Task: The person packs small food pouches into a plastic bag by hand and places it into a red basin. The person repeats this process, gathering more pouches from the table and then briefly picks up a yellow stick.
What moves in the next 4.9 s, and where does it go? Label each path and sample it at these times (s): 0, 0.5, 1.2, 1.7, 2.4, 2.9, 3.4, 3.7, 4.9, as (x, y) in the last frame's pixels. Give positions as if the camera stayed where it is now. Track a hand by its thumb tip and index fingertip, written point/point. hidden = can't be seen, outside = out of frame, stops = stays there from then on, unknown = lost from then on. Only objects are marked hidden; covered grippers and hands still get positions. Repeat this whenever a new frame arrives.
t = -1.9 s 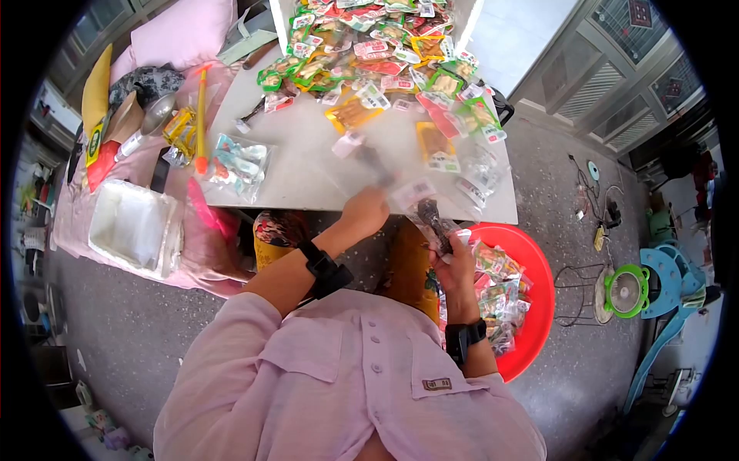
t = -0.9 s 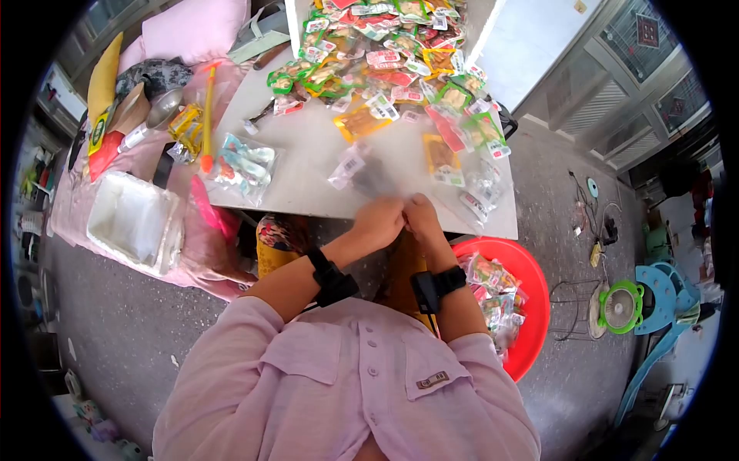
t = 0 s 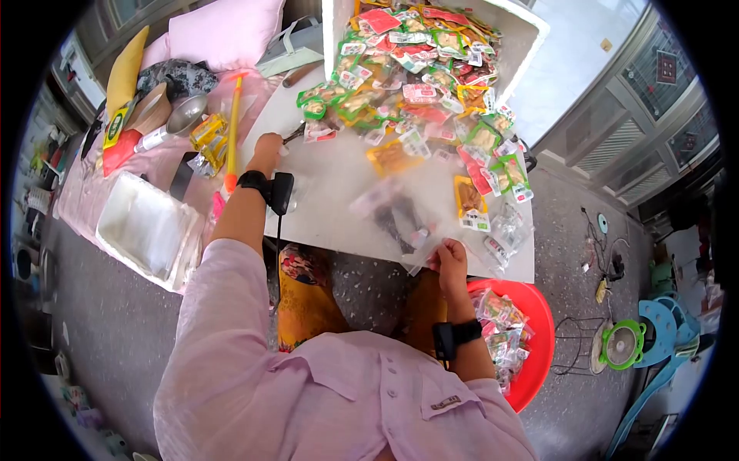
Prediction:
clear plastic bag: (398, 222) (400, 224) (410, 232) (410, 232) (408, 229) (410, 230) (405, 228) (397, 226) (388, 234)
clear pouch of dark snack: (297, 134) (284, 131) (402, 251) (418, 305) (477, 289) (455, 283) (441, 259) (441, 258) (400, 238)
left hand: (275, 148)/(277, 146) (274, 135)/(271, 131) (356, 233)/(367, 220) (383, 275)/(393, 270) (432, 266)/(430, 255) (430, 260)/(426, 257) (425, 263)/(423, 261) (418, 259)/(415, 257) (415, 272)/(414, 269)
right hand: (441, 246)/(440, 240) (442, 246)/(441, 242) (459, 258)/(451, 248) (454, 324)/(451, 313) (491, 307)/(491, 304) (472, 294)/(466, 286) (458, 267)/(453, 260) (463, 270)/(457, 265) (424, 255)/(424, 248)

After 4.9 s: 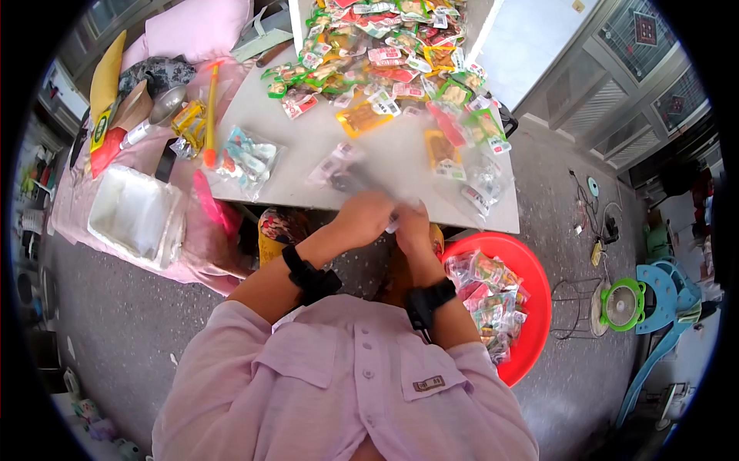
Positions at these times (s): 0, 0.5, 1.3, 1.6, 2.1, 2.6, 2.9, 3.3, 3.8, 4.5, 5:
clear plastic bag: (353, 177) (348, 176) (349, 173) (378, 194) (383, 267) (525, 296) (495, 320) (462, 293) stops
left hand: (386, 215)/(384, 212) (382, 211)/(379, 209) (360, 221)/(372, 208) (358, 198)/(375, 186) (382, 252)/(395, 242) (325, 241)/(327, 229) (334, 259)/(338, 249) (333, 259)/(336, 250) (313, 236)/(315, 229) (257, 134)/(253, 124) (215, 140)/(211, 137)
right hand: (396, 202)/(396, 195) (388, 204)/(385, 206) (402, 199)/(406, 190) (396, 213)/(412, 180) (394, 278)/(398, 263) (532, 309)/(534, 303) (501, 337)/(500, 336) (466, 330)/(465, 332) (487, 266)/(490, 263) (401, 240)/(402, 235) (404, 238)/(404, 233)

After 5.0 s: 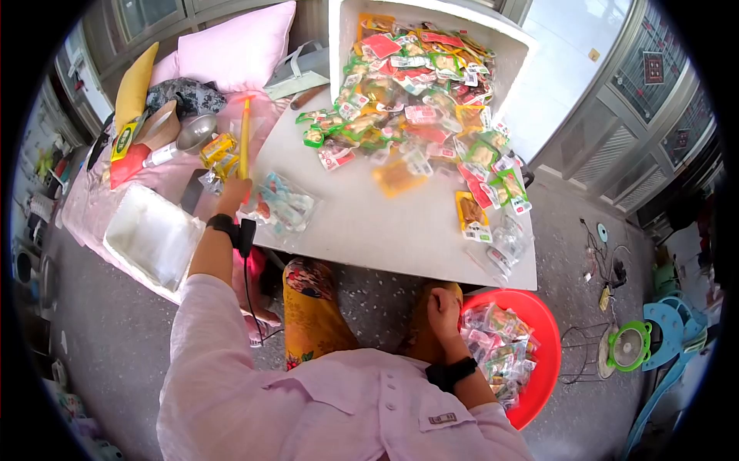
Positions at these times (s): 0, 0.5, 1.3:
yellow stick with orange ends: (245, 145) (287, 161) (371, 194)
left hand: (248, 181)/(242, 176) (325, 252)/(312, 230) (327, 285)/(326, 273)
right hand: (434, 297)/(435, 293) (411, 286)/(412, 282) (401, 258)/(402, 236)

